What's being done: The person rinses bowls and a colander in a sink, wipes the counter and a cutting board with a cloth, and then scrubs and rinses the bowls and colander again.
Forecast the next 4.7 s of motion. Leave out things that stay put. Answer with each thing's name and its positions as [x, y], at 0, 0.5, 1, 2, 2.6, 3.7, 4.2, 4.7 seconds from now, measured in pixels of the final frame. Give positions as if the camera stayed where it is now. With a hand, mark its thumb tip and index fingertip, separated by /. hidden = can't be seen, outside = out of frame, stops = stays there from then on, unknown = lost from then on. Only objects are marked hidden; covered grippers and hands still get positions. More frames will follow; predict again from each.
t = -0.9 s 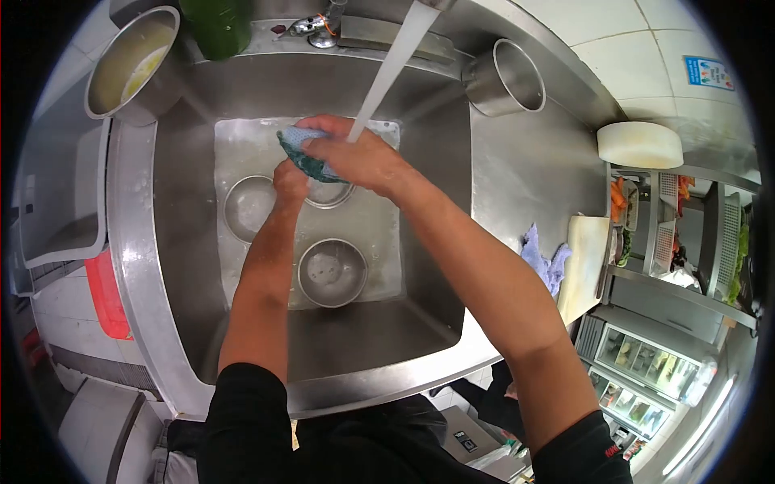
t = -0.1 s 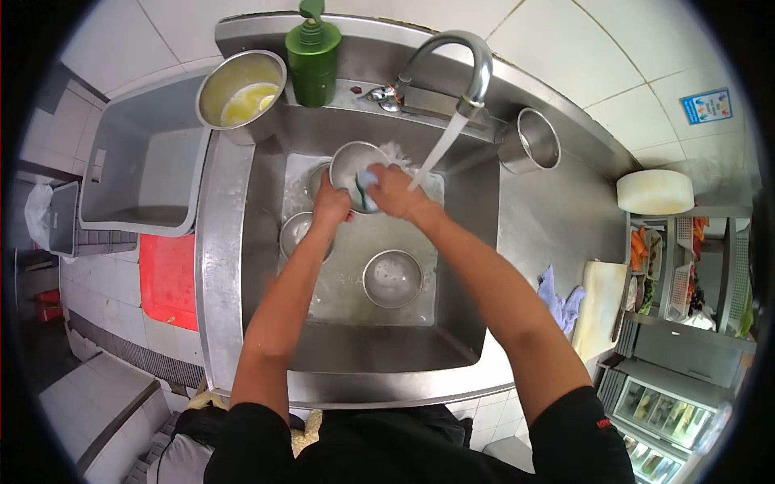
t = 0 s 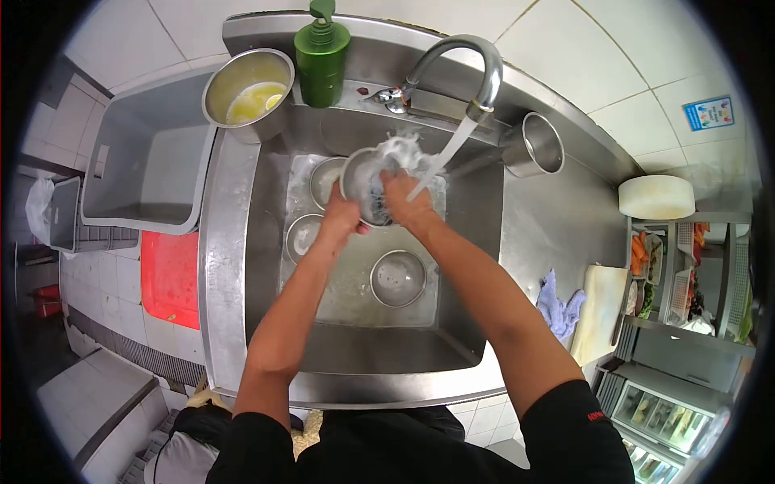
blue and green scrubbing cloth: [381, 194] [377, 174] [386, 188] [347, 200] [295, 121] [252, 99] stops
small steel bowl: [371, 185] [348, 215] [363, 243] [415, 239] stops
steel mixing bowl: [327, 183] [327, 183] [327, 183] [368, 195] [357, 249] [365, 187] [368, 199] [393, 230]
round steel bowl: [397, 278] [397, 278] [397, 278] [397, 278] [397, 278] [382, 297] [377, 234] [392, 250]
left hand: [358, 201]/[353, 181] [328, 224]/[331, 215] [335, 235]/[321, 235] [356, 220]/[341, 191] [344, 265]/[336, 240] [367, 283]/[355, 259] [366, 215]/[364, 206] [379, 204]/[388, 192]
right hand: [384, 188]/[388, 175] [376, 172]/[369, 162] [382, 184]/[382, 184] [355, 203]/[353, 192] [300, 116]/[293, 103] [410, 172]/[409, 167] [415, 190]/[381, 157] [405, 184]/[394, 173]

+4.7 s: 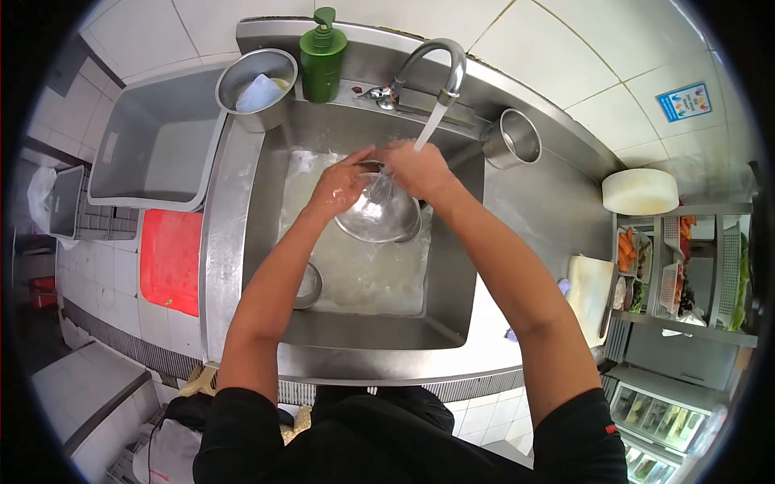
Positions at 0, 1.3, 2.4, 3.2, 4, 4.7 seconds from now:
small steel bowl: [401, 223] [401, 223] [401, 223] [395, 228] [358, 175] [377, 156]
steel mixing bowl: [378, 203] [393, 225] [441, 259] [538, 240] stops
small steel bowl: [304, 286] [304, 286] [304, 286] [304, 286] [327, 259] [356, 197]
round steel bowl: [375, 214] [397, 235] [444, 265] [529, 247] [529, 247] hidden
left hand: [367, 186]/[376, 176] [389, 220]/[396, 217] [413, 240]/[407, 235] [379, 237]/[378, 229] [306, 259]/[303, 254] [340, 187]/[350, 170]
right hand: [391, 167]/[381, 158] [370, 198]/[394, 180] [469, 247]/[478, 240] [427, 247]/[416, 253] [383, 174]/[385, 171] [399, 146]/[393, 128]

